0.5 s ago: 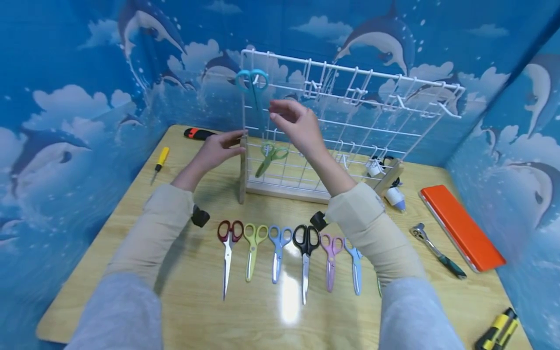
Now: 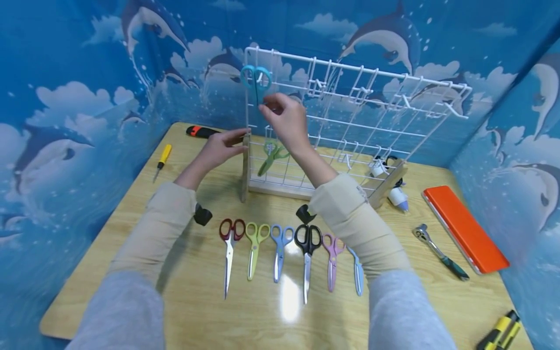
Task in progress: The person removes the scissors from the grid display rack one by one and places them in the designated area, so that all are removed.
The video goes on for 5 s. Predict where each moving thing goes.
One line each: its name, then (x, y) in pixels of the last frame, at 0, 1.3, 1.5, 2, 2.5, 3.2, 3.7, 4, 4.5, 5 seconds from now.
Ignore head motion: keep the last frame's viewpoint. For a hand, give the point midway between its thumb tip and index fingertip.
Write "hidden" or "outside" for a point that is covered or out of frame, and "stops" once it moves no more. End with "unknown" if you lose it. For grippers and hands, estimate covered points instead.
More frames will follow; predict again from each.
teal scissors with blade cover: (258, 89) (338, 174) (367, 200) (413, 253) (417, 269) (411, 268) stops
right hand: (259, 103) (335, 182) (370, 209) (413, 256) (417, 269) (413, 267) (371, 222) (319, 198) (277, 169) (269, 163)

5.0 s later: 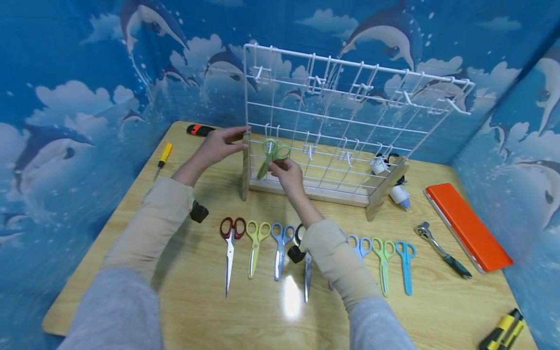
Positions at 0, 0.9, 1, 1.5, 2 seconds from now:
light green scissors with blade cover: (270, 159) (268, 180) (263, 183) (223, 238) (198, 249)
right hand: (269, 162) (267, 183) (263, 188) (223, 241) (196, 251)

